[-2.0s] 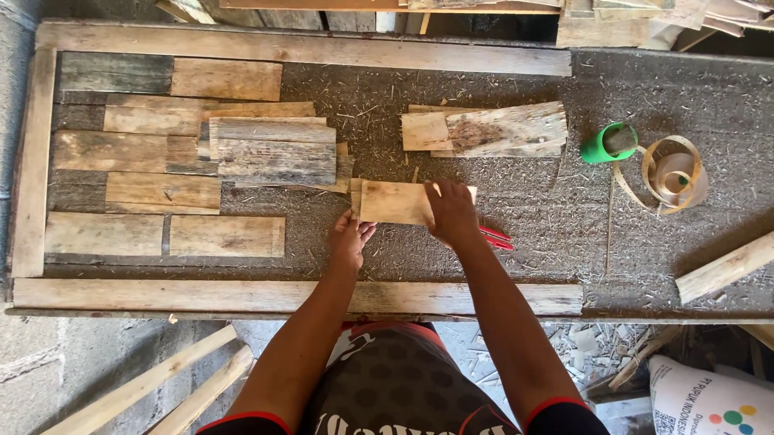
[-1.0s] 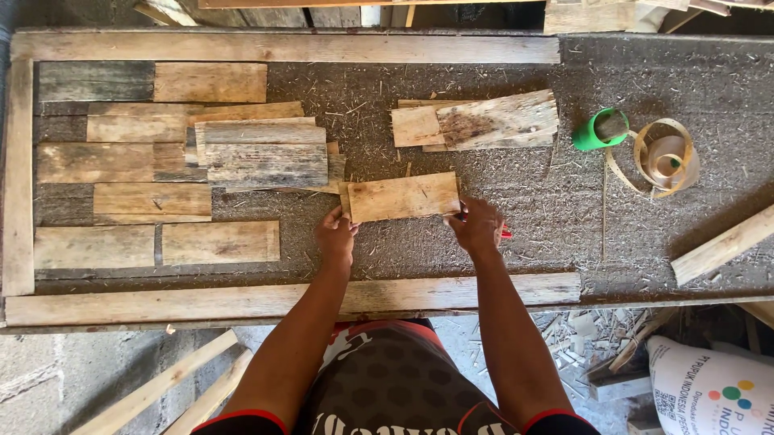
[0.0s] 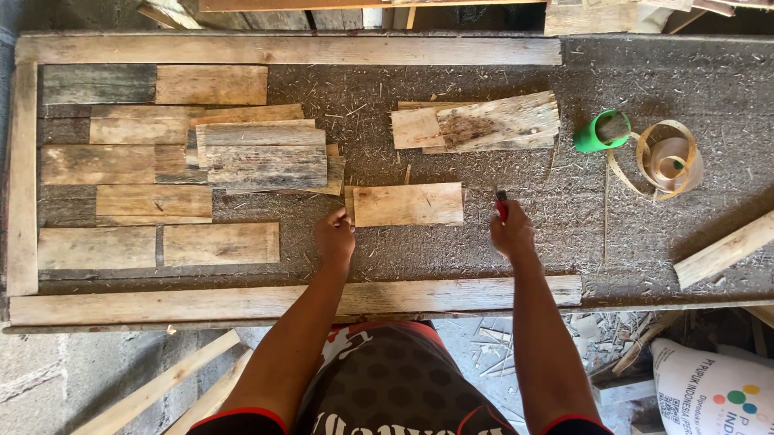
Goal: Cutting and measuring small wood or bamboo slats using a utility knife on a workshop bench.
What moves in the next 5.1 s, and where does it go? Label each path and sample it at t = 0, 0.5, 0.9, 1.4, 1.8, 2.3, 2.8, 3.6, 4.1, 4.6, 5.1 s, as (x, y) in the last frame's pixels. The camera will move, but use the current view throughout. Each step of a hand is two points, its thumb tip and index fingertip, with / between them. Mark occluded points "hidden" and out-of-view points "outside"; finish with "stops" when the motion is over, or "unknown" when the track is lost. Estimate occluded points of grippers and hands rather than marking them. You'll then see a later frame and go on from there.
pale rectangular wood slat: (408, 204) (406, 206) (408, 209) (441, 196) (426, 216) (439, 217) (443, 214) stops
brown mottled wood slat: (350, 201) (348, 202) (349, 205) (401, 209) stops
red utility knife: (502, 208) (455, 189) (468, 191) (491, 243) (453, 312) (501, 262) (498, 258) (508, 248) (501, 241) (504, 241) (497, 218)
left hand: (348, 217)/(346, 208) (347, 219)/(346, 210) (347, 220)/(345, 211) (383, 217)/(388, 213) (412, 221)/(412, 214) (429, 217)/(427, 213) (435, 217)/(424, 214) (437, 217)/(425, 216) (435, 219)/(422, 215) (435, 223)/(451, 206) (442, 234)/(453, 211)
right hand: (496, 220)/(500, 210) (454, 203)/(459, 182) (464, 196)/(472, 192) (474, 247)/(476, 236) (437, 269)/(433, 271) (463, 261)/(468, 255) (464, 258)/(470, 257) (474, 251)/(482, 248) (464, 250)/(479, 245) (467, 246)/(482, 241) (476, 226)/(477, 214)

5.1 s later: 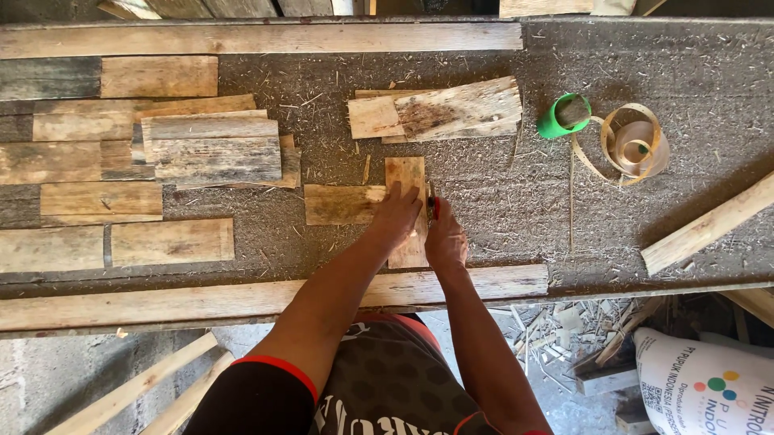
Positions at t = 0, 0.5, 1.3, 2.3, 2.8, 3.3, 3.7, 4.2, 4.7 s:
pale rectangular wood slat: (409, 210) (409, 210) (407, 209) (403, 211) (409, 200) (445, 195) (477, 190) (451, 198) (396, 203)
brown mottled wood slat: (356, 204) (356, 204) (356, 204) (356, 204) (359, 209) (358, 202) (348, 201) (348, 202) (331, 203)
red utility knife: (434, 207) (428, 202) (427, 235) (430, 217) (448, 213) (478, 207) (501, 211) (479, 212) (429, 211)
left hand: (405, 227)/(416, 204) (409, 217)/(417, 199) (399, 221)/(414, 194) (364, 200)/(372, 178) (356, 219)/(356, 186) (357, 206)/(358, 189) (371, 209)/(359, 208) (361, 215)/(360, 230) (387, 221)/(383, 191)
right hand: (438, 218)/(440, 206) (437, 219)/(433, 198) (435, 254)/(430, 230) (394, 242)/(425, 214) (412, 247)/(444, 211) (463, 227)/(467, 224) (484, 225)/(486, 218) (467, 229)/(472, 219) (406, 233)/(421, 214)

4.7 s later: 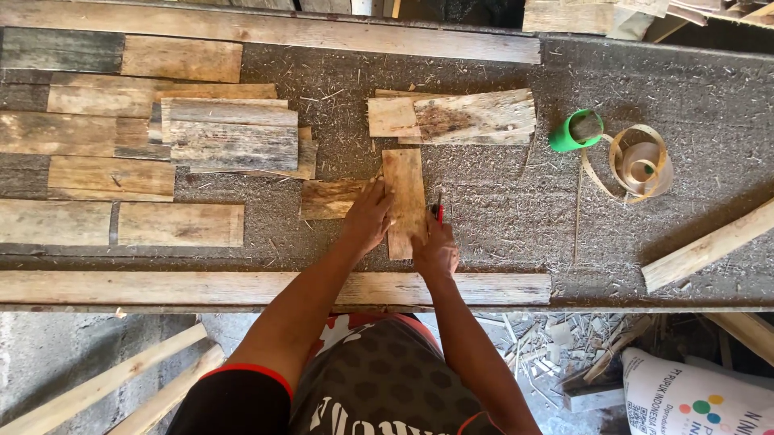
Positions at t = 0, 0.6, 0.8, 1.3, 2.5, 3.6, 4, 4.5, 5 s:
brown mottled wood slat: (346, 198) (345, 199) (345, 200) (343, 199) (364, 200) (363, 202) (345, 199) stops
left hand: (395, 221)/(394, 191) (389, 223)/(391, 187) (390, 223)/(390, 188) (392, 225)/(391, 187) (355, 218)/(366, 189) (348, 220)/(365, 189) (382, 230)/(390, 192) stops
right hand: (414, 234)/(429, 216) (403, 261)/(426, 223) (401, 262)/(426, 222) (405, 259)/(427, 223) stops

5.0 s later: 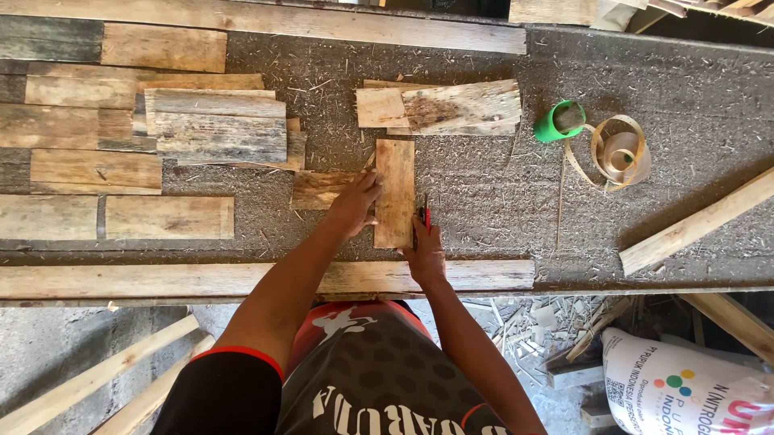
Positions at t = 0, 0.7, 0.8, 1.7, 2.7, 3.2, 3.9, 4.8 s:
red utility knife: (426, 216) (427, 216) (426, 217) (418, 189) (413, 197) (414, 213) (417, 230) (415, 192)
left hand: (372, 222)/(383, 184) (381, 225)/(382, 184) (386, 223)/(380, 193) (399, 199)/(403, 184) (399, 199)/(396, 189) (400, 202)/(396, 195) (402, 198)/(399, 191) (400, 199)/(402, 191)
right hand: (400, 250)/(417, 216) (399, 249)/(417, 215) (399, 249)/(417, 216) (421, 202)/(421, 178) (417, 214)/(415, 192) (418, 234)/(420, 208) (424, 247)/(424, 222) (422, 206)/(417, 187)

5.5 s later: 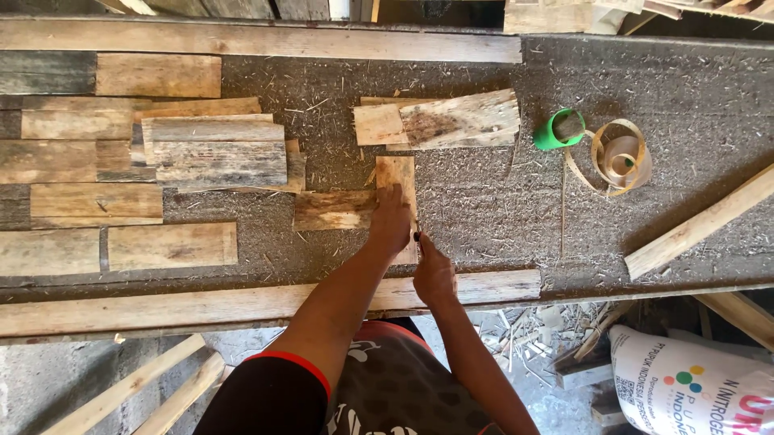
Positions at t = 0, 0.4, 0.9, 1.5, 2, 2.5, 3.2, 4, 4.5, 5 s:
red utility knife: (418, 240) (416, 246) (422, 243) (416, 207) (414, 231) (424, 235) (414, 204) (445, 206) (453, 195) (433, 214)
left hand: (399, 224)/(402, 213) (401, 221)/(402, 212) (401, 216)/(400, 204) (398, 222)/(400, 211) (391, 232)/(398, 219) (401, 220)/(401, 210) (402, 223)/(403, 212) (395, 231)/(407, 200) (391, 220)/(400, 188) (370, 223)/(361, 190)
right hand: (424, 259)/(421, 232) (423, 272)/(420, 244) (426, 257)/(423, 234) (420, 219)/(419, 200) (421, 246)/(413, 227) (431, 251)/(429, 227) (422, 220)/(414, 200) (425, 228)/(432, 205) (430, 215)/(437, 205) (390, 245)/(428, 214)

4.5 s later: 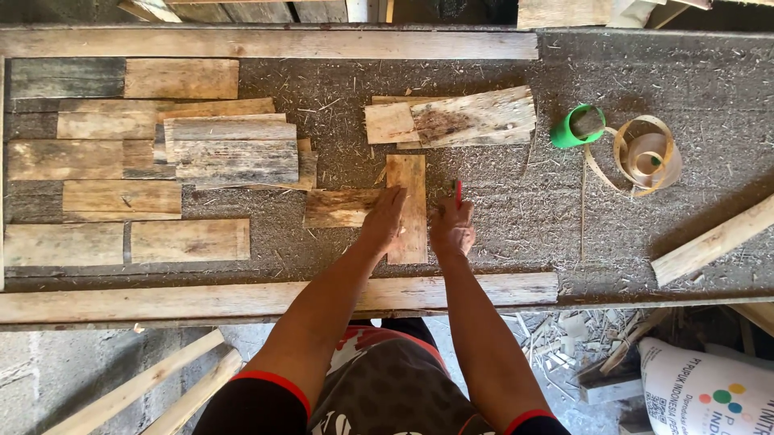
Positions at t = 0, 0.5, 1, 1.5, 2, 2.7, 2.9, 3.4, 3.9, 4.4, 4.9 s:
pale rectangular wood slat: (408, 209) (402, 209) (401, 208) (399, 210) (473, 207) (407, 223) (387, 221) stops
brown mottled wood slat: (354, 208) (354, 210) (354, 209) (351, 216) (369, 188) (343, 214) (372, 214) (448, 216) stops
red utility knife: (457, 193) (436, 213) (431, 214) (436, 214) (523, 212) (435, 180) (412, 177) (466, 214) (455, 217) (458, 220) (461, 220)
left hand: (396, 219)/(403, 187) (374, 222)/(364, 189) (371, 230)/(362, 188) (370, 233)/(359, 192) (352, 191)/(351, 187) (348, 238)/(347, 237) (340, 231)/(330, 225) (339, 231)/(324, 217) (332, 229)/(323, 216) stops
right hand: (434, 214)/(441, 204) (393, 244)/(431, 213) (385, 249)/(427, 214) (414, 234)/(423, 222) (501, 233)/(501, 224) (436, 205)/(431, 201) (410, 204)/(406, 200) (439, 245)/(450, 227) (430, 246)/(444, 228) (432, 238)/(443, 224) (434, 239)/(443, 225)

